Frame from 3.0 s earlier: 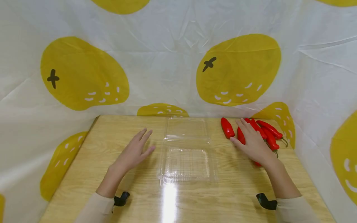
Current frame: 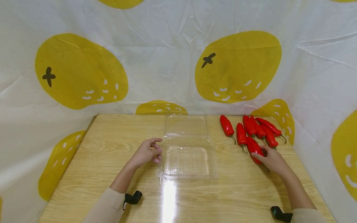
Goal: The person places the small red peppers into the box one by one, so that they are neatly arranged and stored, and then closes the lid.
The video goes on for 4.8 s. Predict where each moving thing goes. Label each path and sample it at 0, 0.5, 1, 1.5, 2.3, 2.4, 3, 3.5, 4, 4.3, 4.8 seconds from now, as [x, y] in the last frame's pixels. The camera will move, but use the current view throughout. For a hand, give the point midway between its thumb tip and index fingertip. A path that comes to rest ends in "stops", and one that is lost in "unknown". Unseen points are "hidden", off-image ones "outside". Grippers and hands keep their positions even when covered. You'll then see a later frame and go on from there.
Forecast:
small red pepper: [254, 151] [258, 148] [259, 143] [245, 132] [213, 133] [209, 134] [191, 139] [184, 145] [182, 150] stops
right hand: [260, 151] [265, 151] [264, 145] [252, 136] [221, 136] [218, 136] [199, 141] [193, 146] [190, 151] stops

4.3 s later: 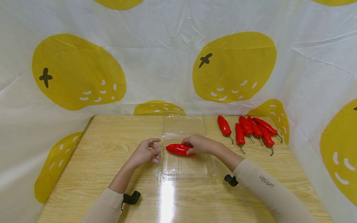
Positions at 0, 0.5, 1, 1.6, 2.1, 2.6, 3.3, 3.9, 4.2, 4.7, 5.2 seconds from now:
small red pepper: [224, 126] [224, 126] [224, 126] [224, 126] [224, 126] [224, 126] [224, 126] [223, 125] [221, 125] [226, 119] [222, 119]
right hand: [188, 151] [187, 150] [189, 149] [199, 144] [209, 135] [221, 123] [226, 119] [226, 122] [226, 122] [230, 118] [227, 118]

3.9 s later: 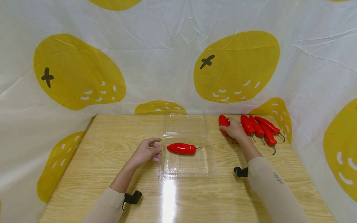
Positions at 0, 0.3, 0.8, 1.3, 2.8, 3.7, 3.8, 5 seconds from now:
small red pepper: [224, 125] [223, 124] [228, 119] [225, 118] [187, 146] [180, 156] stops
right hand: [228, 122] [228, 121] [232, 117] [228, 117] [191, 148] [184, 156] [184, 157] [186, 155]

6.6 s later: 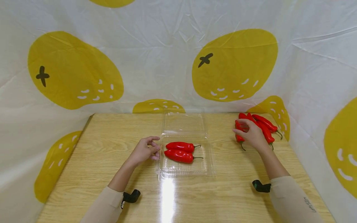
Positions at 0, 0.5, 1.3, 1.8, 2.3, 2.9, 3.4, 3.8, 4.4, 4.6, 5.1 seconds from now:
small red pepper: [239, 132] [239, 131] [238, 130] [236, 130] [234, 130] [224, 128] [206, 134] [196, 140] [181, 153] [179, 156] [179, 162]
right hand: [240, 125] [244, 130] [244, 133] [242, 134] [241, 134] [232, 133] [217, 138] [207, 143] [191, 155] [189, 158] [188, 163]

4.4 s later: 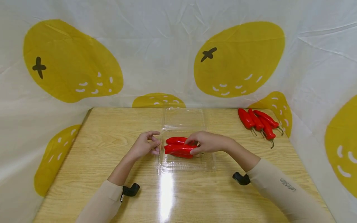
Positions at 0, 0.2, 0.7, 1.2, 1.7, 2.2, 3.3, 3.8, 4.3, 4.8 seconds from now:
small red pepper: [181, 149] [180, 152] [179, 158] [180, 161] stops
right hand: [191, 151] [190, 154] [188, 159] [189, 163] [187, 161] [195, 149] [245, 113] [248, 114] [246, 119] [247, 121]

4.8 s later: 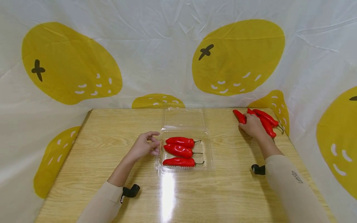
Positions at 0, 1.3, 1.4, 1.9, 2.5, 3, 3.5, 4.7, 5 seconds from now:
small red pepper: [241, 118] [222, 122] [217, 124] [194, 130] [179, 134] [177, 136] stops
right hand: [246, 119] [228, 124] [224, 126] [201, 132] [186, 136] [184, 138] [183, 139] [208, 125] [229, 117]

